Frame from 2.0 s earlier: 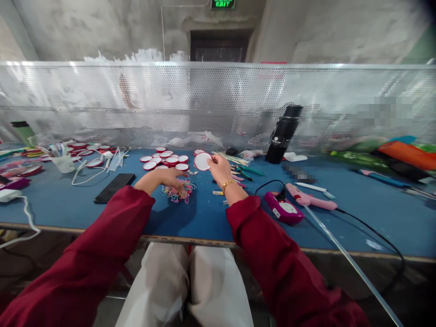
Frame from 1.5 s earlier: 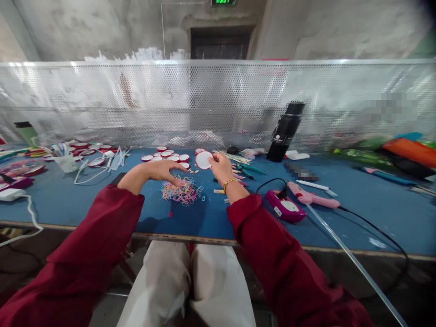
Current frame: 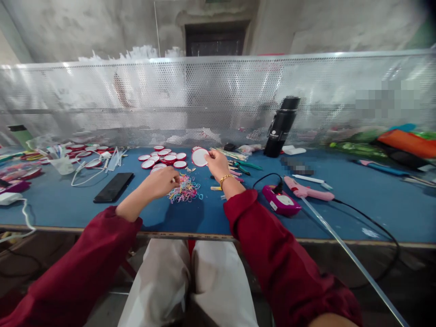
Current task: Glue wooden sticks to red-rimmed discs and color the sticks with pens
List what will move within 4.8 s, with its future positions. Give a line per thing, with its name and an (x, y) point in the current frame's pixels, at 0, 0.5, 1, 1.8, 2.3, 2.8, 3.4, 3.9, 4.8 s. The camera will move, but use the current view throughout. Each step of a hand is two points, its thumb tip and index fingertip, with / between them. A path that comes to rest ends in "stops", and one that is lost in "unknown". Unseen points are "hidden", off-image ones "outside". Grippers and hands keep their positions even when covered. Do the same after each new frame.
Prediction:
red-rimmed white disc: (200, 157) (197, 161) (195, 181) (195, 181) (195, 181) (196, 181) (193, 163) (190, 169) (191, 169)
small rubber band: (180, 180) (183, 160) (191, 165) (189, 165) (185, 167) (196, 166) (202, 157) hidden hidden
left hand: (184, 185)/(182, 185) (183, 163)/(181, 164) (189, 165)/(187, 166) (189, 166)/(186, 166) (184, 165)/(184, 166) (199, 189)/(197, 172) (191, 162)/(191, 159) (190, 166)/(189, 165) (190, 168)/(192, 166)
right hand: (206, 155)/(205, 157) (202, 160)/(201, 157) (193, 166)/(194, 167) (190, 163)/(191, 167) (191, 170)/(185, 169) (195, 163)/(202, 152) (197, 163)/(204, 144) (188, 176)/(191, 155) (186, 179)/(192, 161)

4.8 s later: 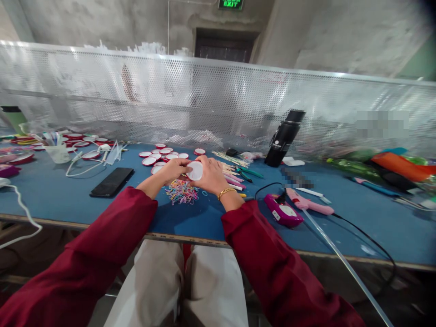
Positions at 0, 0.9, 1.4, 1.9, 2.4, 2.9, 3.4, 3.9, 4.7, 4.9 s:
red-rimmed white disc: (195, 171) (194, 171) (187, 156) (185, 155) (193, 167) (192, 169) (193, 168) (193, 167) (185, 161) (181, 159)
left hand: (194, 170)/(196, 167) (195, 169)/(191, 167) (186, 155)/(181, 155) (183, 153)/(179, 153) (192, 161)/(191, 157) (191, 159)/(190, 161) (190, 159)/(190, 160) (196, 176)/(194, 167) (185, 156)/(183, 157) (179, 154)/(178, 151)
right hand: (189, 181)/(196, 162) (188, 181)/(195, 163) (189, 168)/(190, 164) (188, 167)/(188, 168) (196, 164)/(196, 163) (195, 165)/(195, 165) (196, 165)/(197, 165) (197, 164)/(198, 165) (198, 163)/(196, 167) (197, 180)/(197, 180)

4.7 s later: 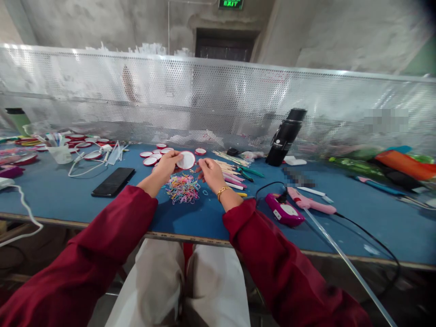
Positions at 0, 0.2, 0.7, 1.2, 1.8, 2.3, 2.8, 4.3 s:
red-rimmed white disc: (185, 161) (182, 159) (186, 163) (189, 165) (191, 167) (191, 167) (194, 171) (195, 172)
left hand: (186, 156)/(184, 156) (180, 154)/(179, 150) (185, 162)/(191, 160) (191, 166)/(193, 167) (195, 171)/(194, 172) (194, 168)/(193, 170) unknown
right hand: (198, 163)/(196, 167) (198, 180)/(197, 180) (199, 172)/(199, 173) (196, 171)/(197, 170) (195, 170)/(196, 172) (196, 166)/(198, 169) stops

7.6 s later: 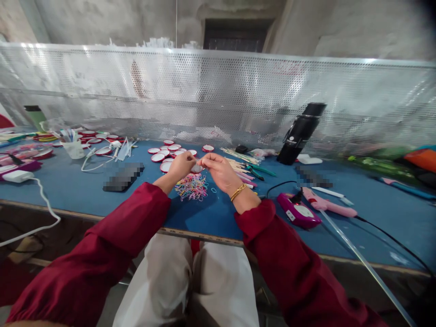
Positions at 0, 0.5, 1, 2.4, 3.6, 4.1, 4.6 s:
small rubber band: (199, 162) (210, 154) (207, 159) hidden hidden hidden hidden
right hand: (203, 161)/(202, 164) (204, 165)/(210, 140) (197, 176)/(205, 152) (194, 183)/(203, 159) (194, 171)/(206, 151) (214, 154)/(214, 154) (207, 160)/(208, 156)

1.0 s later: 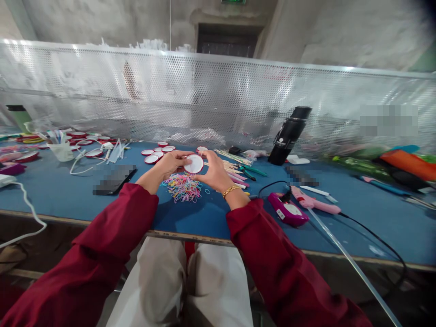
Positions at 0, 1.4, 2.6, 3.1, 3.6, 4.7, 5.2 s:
left hand: (192, 162)/(194, 154) (195, 163)/(193, 161) (192, 154)/(189, 153) (194, 154)/(189, 153) (196, 159)/(196, 153) (196, 170)/(202, 155) (197, 169)/(202, 154)
right hand: (191, 177)/(198, 153) (188, 185)/(197, 160) (188, 172)/(200, 153) (207, 156)/(207, 156) (200, 162)/(202, 157) (204, 162)/(205, 157) (205, 161)/(206, 157)

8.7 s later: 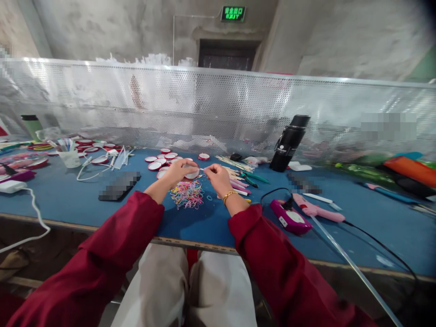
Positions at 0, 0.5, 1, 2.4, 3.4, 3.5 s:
right hand: (206, 169)/(206, 172) (200, 169)/(203, 174) (202, 167)/(197, 163) (190, 187)/(199, 164) stops

